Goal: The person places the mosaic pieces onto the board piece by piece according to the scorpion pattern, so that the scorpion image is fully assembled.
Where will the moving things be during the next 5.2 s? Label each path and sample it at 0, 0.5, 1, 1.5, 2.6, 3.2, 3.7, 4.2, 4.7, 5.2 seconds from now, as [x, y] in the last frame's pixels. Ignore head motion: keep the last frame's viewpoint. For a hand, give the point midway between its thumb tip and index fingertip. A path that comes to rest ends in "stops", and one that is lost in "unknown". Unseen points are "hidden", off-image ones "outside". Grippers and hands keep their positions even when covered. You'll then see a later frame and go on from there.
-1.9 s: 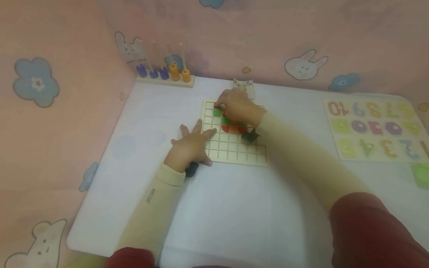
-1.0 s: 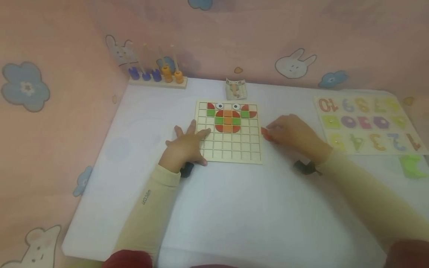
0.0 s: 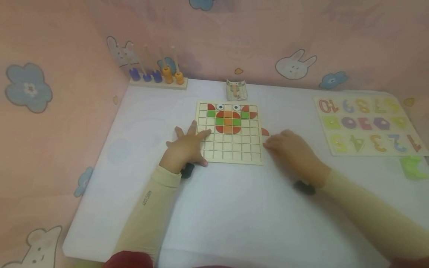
red quarter-circle mosaic piece: [267, 143] [247, 122] [201, 110] [203, 112] stops
red quarter-circle mosaic piece: [265, 132] [265, 132] [265, 132] [265, 132] [265, 132] [265, 133] [265, 136] [265, 136] [257, 139] [227, 143]
right hand: [273, 148] [251, 130] [207, 113] [210, 115] [261, 111] [273, 135] [271, 138] [271, 139] [261, 141] [233, 146]

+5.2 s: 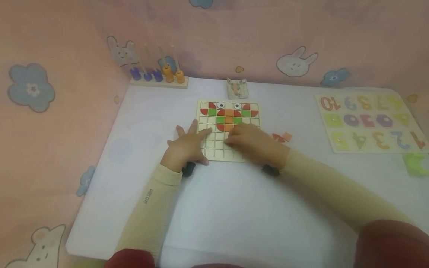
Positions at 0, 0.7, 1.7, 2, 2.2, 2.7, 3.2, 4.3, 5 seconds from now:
orange square mosaic piece: [287, 136] [287, 136] [287, 136] [287, 136] [287, 136] [287, 136] [287, 136] [274, 138] [229, 136]
right hand: [234, 145] [232, 147] [232, 149] [230, 150] [231, 146] [235, 150] [237, 152] [276, 138] [238, 140]

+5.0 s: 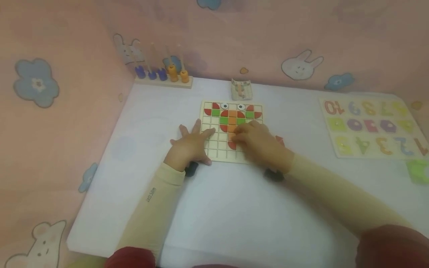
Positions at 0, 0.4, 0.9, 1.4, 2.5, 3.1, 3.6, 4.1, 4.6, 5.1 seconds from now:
red triangle mosaic piece: [279, 138] [277, 139] [276, 140] [273, 139] [242, 147] stops
red triangle mosaic piece: [283, 144] hidden hidden hidden hidden hidden [282, 143] [256, 151] [240, 153] [241, 155]
right hand: [241, 141] [275, 134] [280, 141] [275, 143] [246, 150] [273, 137] [286, 146] [260, 153] [243, 156] [246, 163]

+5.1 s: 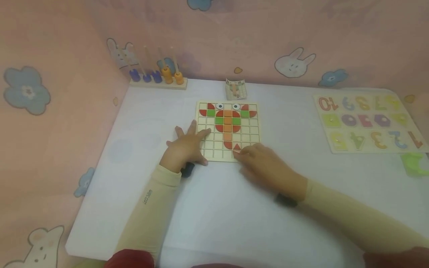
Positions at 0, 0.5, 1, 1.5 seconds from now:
right hand: [243, 162] [243, 161] [247, 154] [244, 162]

